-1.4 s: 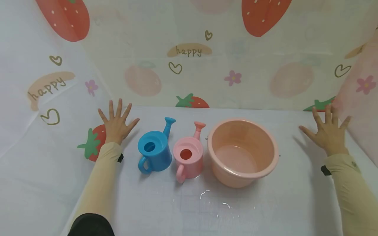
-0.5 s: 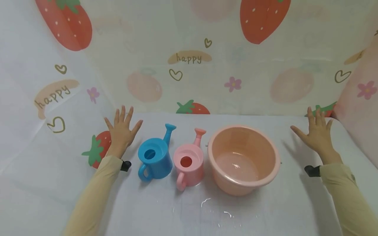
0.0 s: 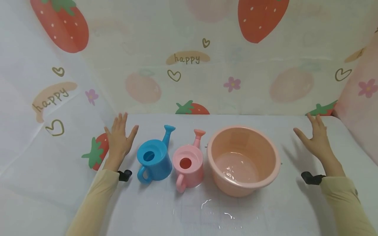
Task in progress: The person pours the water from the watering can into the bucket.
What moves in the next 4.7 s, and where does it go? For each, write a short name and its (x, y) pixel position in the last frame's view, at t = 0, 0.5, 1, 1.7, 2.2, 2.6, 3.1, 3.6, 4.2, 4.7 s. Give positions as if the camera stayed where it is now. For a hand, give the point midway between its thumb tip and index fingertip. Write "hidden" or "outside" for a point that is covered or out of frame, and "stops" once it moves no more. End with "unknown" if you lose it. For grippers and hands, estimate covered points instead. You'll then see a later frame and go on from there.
left hand: (133, 120) (132, 125) (132, 133) (143, 147) (155, 158) (165, 164) (174, 168) (181, 171) (182, 172) (182, 174)
right hand: (292, 122) (290, 122) (281, 125) (267, 133) (257, 140) (253, 143) (255, 144) unknown

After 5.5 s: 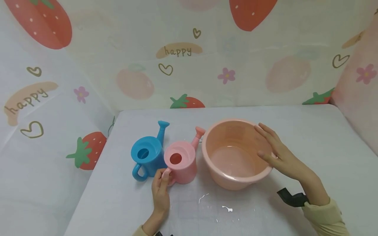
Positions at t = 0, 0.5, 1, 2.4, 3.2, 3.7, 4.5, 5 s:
pink watering can: (181, 161) (178, 160) (173, 156) (174, 156) (174, 152) (175, 151) (176, 149) (176, 148)
left hand: (167, 167) (162, 166) (154, 162) (152, 155) (151, 149) (151, 147) (153, 142) (153, 140)

